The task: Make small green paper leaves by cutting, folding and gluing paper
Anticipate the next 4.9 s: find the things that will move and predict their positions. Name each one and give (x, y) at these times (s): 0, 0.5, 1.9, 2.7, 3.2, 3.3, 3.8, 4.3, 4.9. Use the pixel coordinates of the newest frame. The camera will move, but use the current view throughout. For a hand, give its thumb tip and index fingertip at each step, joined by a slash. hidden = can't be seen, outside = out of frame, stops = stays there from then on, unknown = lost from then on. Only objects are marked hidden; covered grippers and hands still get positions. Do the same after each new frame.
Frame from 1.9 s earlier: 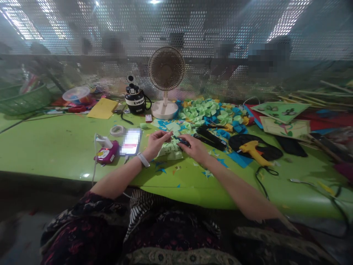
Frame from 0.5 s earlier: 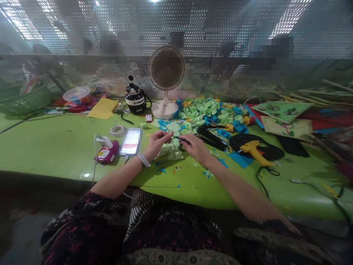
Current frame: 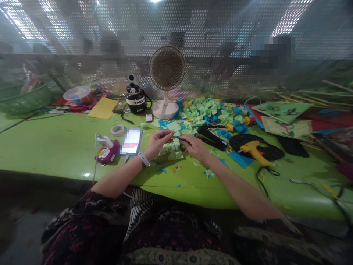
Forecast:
dark pen-like craft tool: (185, 141) (184, 140) (187, 137) (189, 145) (191, 144) (191, 144) (187, 138) stops
small green paper piece: (175, 135) (176, 135) (178, 138) (182, 141) (182, 140) (182, 140) (178, 137) stops
left hand: (174, 134)/(173, 135) (175, 135)/(173, 136) (176, 136)/(172, 142) (182, 145)/(182, 142) (181, 143)/(179, 143) (181, 143)/(179, 144) (176, 137)/(175, 138) stops
right hand: (180, 142)/(176, 140) (181, 142)/(176, 139) (182, 139)/(182, 141) (183, 137)/(180, 137) (185, 135)/(183, 137) (185, 135)/(183, 137) (183, 136)/(184, 146) (182, 138)/(185, 147) (182, 138)/(187, 147)

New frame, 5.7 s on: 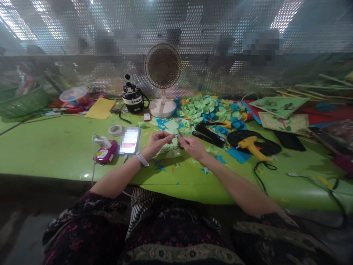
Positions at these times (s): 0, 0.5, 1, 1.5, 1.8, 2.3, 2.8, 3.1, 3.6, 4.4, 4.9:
left hand: (175, 136)/(172, 139) (173, 135)/(171, 137) (172, 133)/(170, 132) (171, 132)/(168, 136) (172, 133)/(170, 134) (172, 133)/(167, 137) (172, 133)/(168, 137) (172, 133)/(169, 135) stops
right hand: (177, 138)/(181, 147) (175, 139)/(175, 146) (177, 140)/(172, 136) stops

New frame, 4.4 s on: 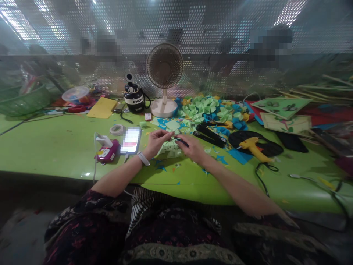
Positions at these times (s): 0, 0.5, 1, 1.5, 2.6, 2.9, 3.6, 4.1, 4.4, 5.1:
dark pen-like craft tool: (183, 141) (183, 140) (183, 140) (193, 134) hidden hidden hidden hidden hidden hidden
small green paper piece: (173, 135) (174, 135) (167, 129) (171, 132) (176, 142) hidden hidden hidden hidden hidden
light green paper leaf cutout: hidden hidden (174, 153) (174, 153) (174, 153) (174, 153) (178, 153) (178, 153) (177, 153) (179, 138)
left hand: (173, 133)/(170, 137) (173, 134)/(172, 135) (167, 127)/(166, 129) (172, 132)/(171, 132) (176, 142)/(175, 143) (174, 143)/(173, 144) (173, 154)/(172, 152) (172, 153)/(173, 151) (174, 152)/(173, 150) (176, 140)/(177, 130)
right hand: (176, 142)/(172, 137) (177, 140)/(172, 137) (178, 140)/(174, 138) (190, 135)/(189, 132) (182, 141)/(179, 141) (188, 148)/(184, 149) (190, 152)/(185, 152) (181, 152)/(184, 154) (180, 154)/(182, 155) (183, 136)/(185, 138)

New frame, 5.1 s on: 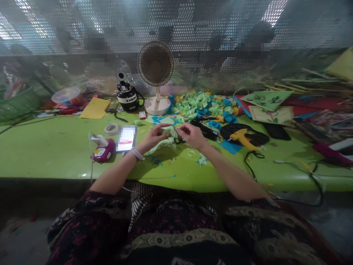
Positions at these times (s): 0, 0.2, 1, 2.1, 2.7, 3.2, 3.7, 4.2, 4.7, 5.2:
right hand: (176, 131)/(179, 133) (176, 132)/(178, 133) (174, 133)/(179, 135) (173, 135)/(178, 136) (173, 139)/(174, 136) (175, 135)/(178, 135) (175, 132)/(179, 132) (175, 137)/(172, 127) (176, 136)/(171, 136) (176, 137)/(170, 135)

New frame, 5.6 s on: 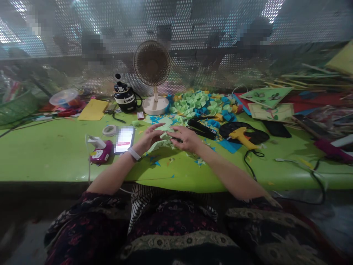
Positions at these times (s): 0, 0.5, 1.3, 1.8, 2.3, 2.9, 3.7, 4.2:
left hand: (164, 132)/(164, 124) (165, 134)/(163, 120) (166, 132)/(166, 121) (168, 134)/(169, 126) (170, 137)/(170, 127) (167, 136)/(170, 130) stops
right hand: (172, 140)/(166, 134) (172, 139)/(165, 129) (175, 134)/(167, 128) stops

